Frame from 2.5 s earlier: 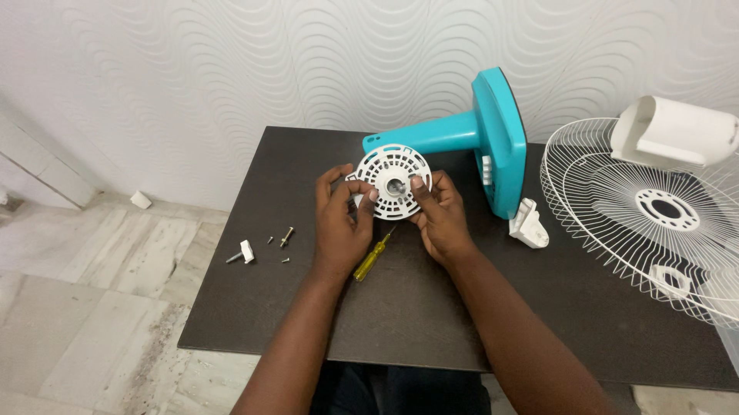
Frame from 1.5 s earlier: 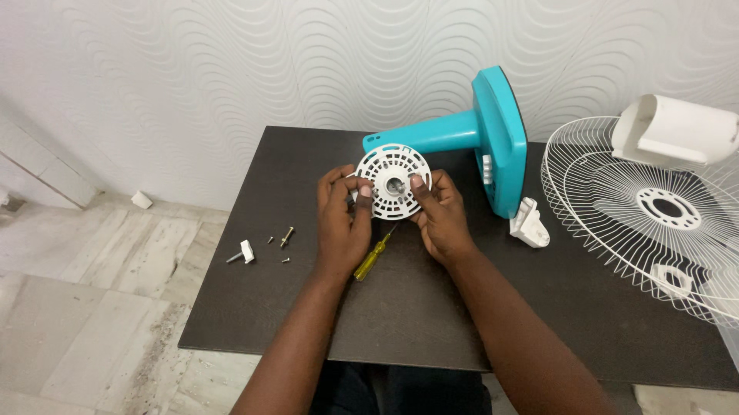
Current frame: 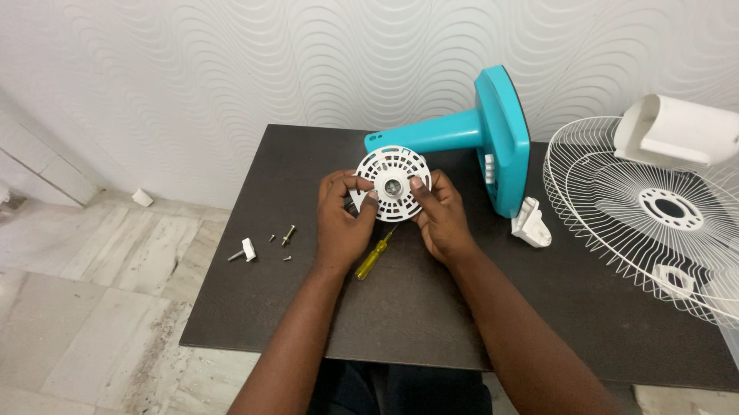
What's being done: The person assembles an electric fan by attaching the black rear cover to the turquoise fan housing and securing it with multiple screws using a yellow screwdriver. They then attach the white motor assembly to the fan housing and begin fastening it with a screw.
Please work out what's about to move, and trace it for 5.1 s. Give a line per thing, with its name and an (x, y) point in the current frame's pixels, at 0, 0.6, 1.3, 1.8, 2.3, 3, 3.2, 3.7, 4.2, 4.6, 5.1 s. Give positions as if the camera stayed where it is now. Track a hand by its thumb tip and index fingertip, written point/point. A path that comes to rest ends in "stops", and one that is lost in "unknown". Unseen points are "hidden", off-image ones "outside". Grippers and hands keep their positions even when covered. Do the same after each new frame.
fan motor assembly with round white slotted cover: (391, 183) (392, 183) (385, 190) (378, 189) (347, 175) (344, 173) stops
yellow screwdriver: (373, 256) (373, 256) (373, 256) (373, 256) (370, 255) (395, 197) (384, 196) (381, 197) stops
left hand: (373, 196)/(368, 186) (375, 198)/(355, 180) (367, 184)/(353, 193) (366, 179)/(346, 192) (336, 169)/(316, 190) (344, 168)/(308, 188) (337, 165)/(312, 190) (341, 168)/(314, 191) (342, 169)/(315, 191) (347, 171)/(312, 190) (312, 167)/(315, 195)
right hand: (415, 179)/(416, 186) (415, 178)/(416, 181) (408, 182)/(410, 180) (404, 181)/(408, 175) (371, 245)/(378, 225) (392, 197)/(403, 187) (387, 203)/(400, 189) (382, 203)/(392, 189) (381, 204)/(391, 191) (378, 201)/(392, 193) (379, 208)/(396, 201)

